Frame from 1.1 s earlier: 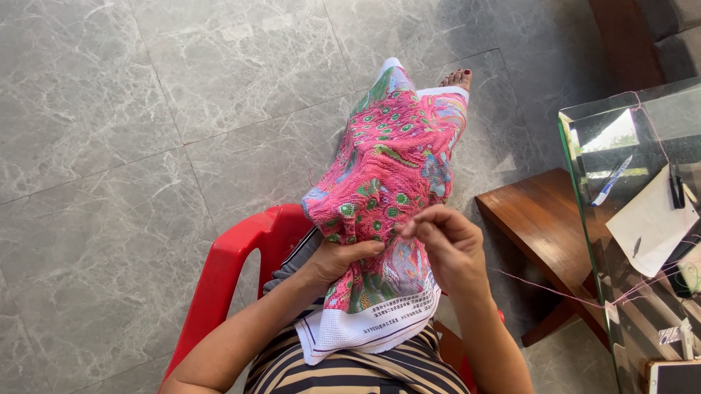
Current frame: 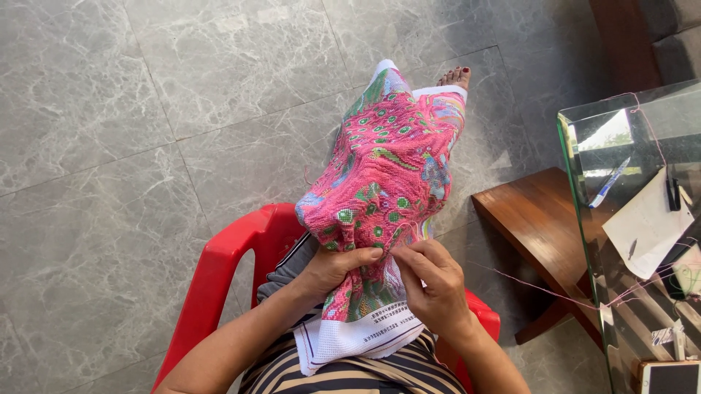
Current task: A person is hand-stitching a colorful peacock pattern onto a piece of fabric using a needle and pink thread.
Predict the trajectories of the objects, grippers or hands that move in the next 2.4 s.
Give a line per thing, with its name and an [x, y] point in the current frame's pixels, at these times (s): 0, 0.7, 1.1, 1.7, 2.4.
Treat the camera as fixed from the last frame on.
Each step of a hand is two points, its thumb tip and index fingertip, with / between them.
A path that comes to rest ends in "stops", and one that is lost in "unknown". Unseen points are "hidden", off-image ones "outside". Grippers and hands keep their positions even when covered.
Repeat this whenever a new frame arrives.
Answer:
left hand: [380, 251]/[384, 227] [381, 249]/[382, 224] [372, 250]/[376, 243] [382, 246]/[375, 219] [372, 242]/[375, 227]
right hand: [399, 258]/[392, 250] [402, 256]/[390, 249] [394, 254]/[389, 253] [392, 244]/[386, 246] [389, 244]/[386, 241]

